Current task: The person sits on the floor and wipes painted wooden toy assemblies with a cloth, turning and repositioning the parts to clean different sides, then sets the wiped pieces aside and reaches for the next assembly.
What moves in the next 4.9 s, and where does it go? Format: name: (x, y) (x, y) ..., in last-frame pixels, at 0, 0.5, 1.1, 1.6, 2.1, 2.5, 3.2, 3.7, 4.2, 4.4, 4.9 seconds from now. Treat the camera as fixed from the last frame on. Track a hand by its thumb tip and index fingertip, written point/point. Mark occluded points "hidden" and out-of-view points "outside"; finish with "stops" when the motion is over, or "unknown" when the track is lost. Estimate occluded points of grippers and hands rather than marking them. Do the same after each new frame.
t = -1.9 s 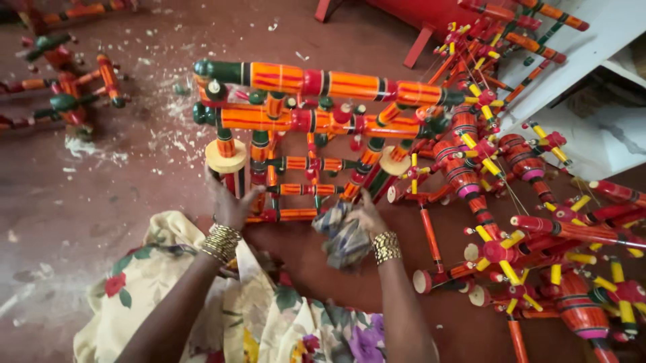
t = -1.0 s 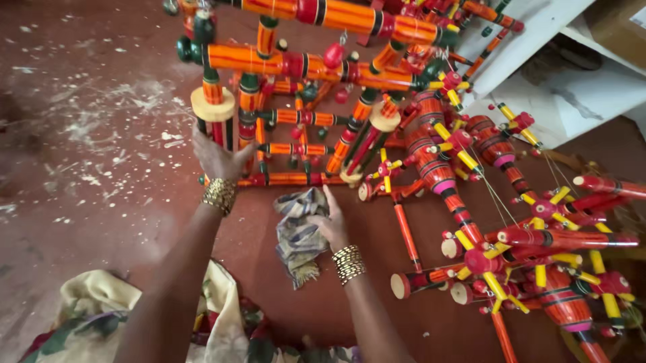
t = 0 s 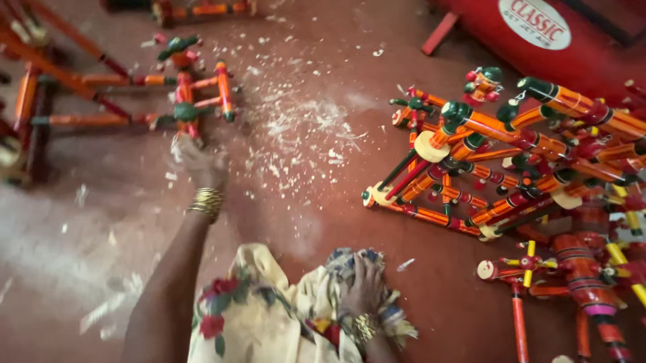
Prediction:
orange painted wooden toy walker: (76, 93) (126, 92) (149, 91) (163, 92) (145, 78) (184, 84) (290, 220) (272, 230) (375, 241) (416, 240) (429, 221)
grey and blue checked cloth: (363, 282) (362, 283) (360, 281) (361, 280) (359, 278) (351, 278) (412, 293) (340, 200) (446, 228) (427, 243) (357, 272)
left hand: (229, 147)/(177, 121) (209, 125)/(172, 90) (250, 123)/(238, 110) (306, 164)/(302, 157) (128, 90)/(61, 87) (186, 139)/(162, 113) (338, 259)/(345, 247) (246, 141)/(214, 118) (375, 178)/(350, 150) (408, 195)/(396, 162) (409, 205)/(413, 177)
right hand: (344, 279)/(357, 253) (342, 283)/(357, 258) (340, 279)/(356, 255) (340, 278)/(355, 255) (341, 276)/(357, 253) (343, 269)/(356, 243) (435, 288)/(471, 247) (354, 195)/(384, 133) (459, 210)/(503, 160) (445, 226)/(505, 209) (344, 289)/(353, 255)

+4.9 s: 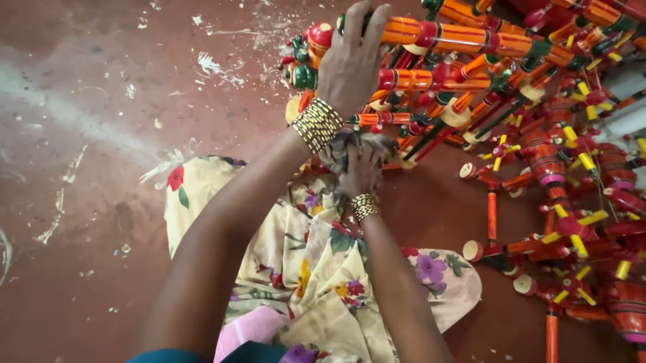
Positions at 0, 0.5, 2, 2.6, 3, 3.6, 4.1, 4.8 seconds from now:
orange painted wooden toy walker: (409, 93) (402, 93) (389, 98) (388, 96) (386, 92) (389, 88) (398, 94) (394, 90)
grey and blue checked cloth: (353, 153) (310, 203) (378, 153) (398, 138) (358, 125) (434, 56) (331, 145) (343, 151)
left hand: (384, 46)/(383, 6) (387, 56)/(390, 10) (341, 108)/(325, 99) (343, 105)/(327, 95) (335, 101)/(327, 97) (340, 104)/(331, 109) (308, 105)/(307, 90) (341, 87)/(328, 73)
right hand: (342, 169)/(350, 138) (305, 216)/(301, 199) (389, 150)/(416, 133) (434, 111)/(461, 103) (356, 126)/(376, 99) (442, 54)/(477, 20) (320, 155)/(335, 130) (344, 167)/(342, 138)

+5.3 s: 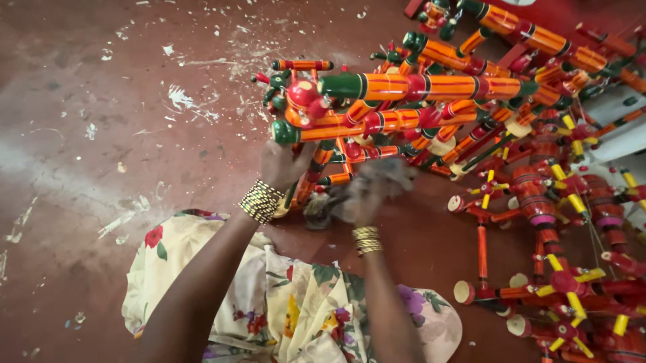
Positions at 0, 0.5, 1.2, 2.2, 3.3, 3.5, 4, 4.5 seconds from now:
orange painted wooden toy walker: (368, 133) (365, 135) (365, 136) (363, 131) (335, 126) (313, 123) (280, 131) (271, 135)
grey and blue checked cloth: (363, 190) (353, 196) (431, 169) (432, 158) (377, 198) (354, 207) (409, 216) (376, 231)
left hand: (316, 141)/(306, 133) (306, 143)/(302, 136) (305, 144)/(302, 136) (315, 143)/(311, 137) (287, 123)/(267, 93) (267, 130)/(215, 111) (364, 153)/(348, 127) (348, 157)/(341, 144)
right hand: (358, 180)/(377, 165) (360, 193)/(374, 169) (439, 163)/(469, 152) (463, 138)/(460, 130) (390, 177)/(391, 166) (362, 188)/(365, 174) (444, 202)/(448, 189) (359, 213)/(356, 185)

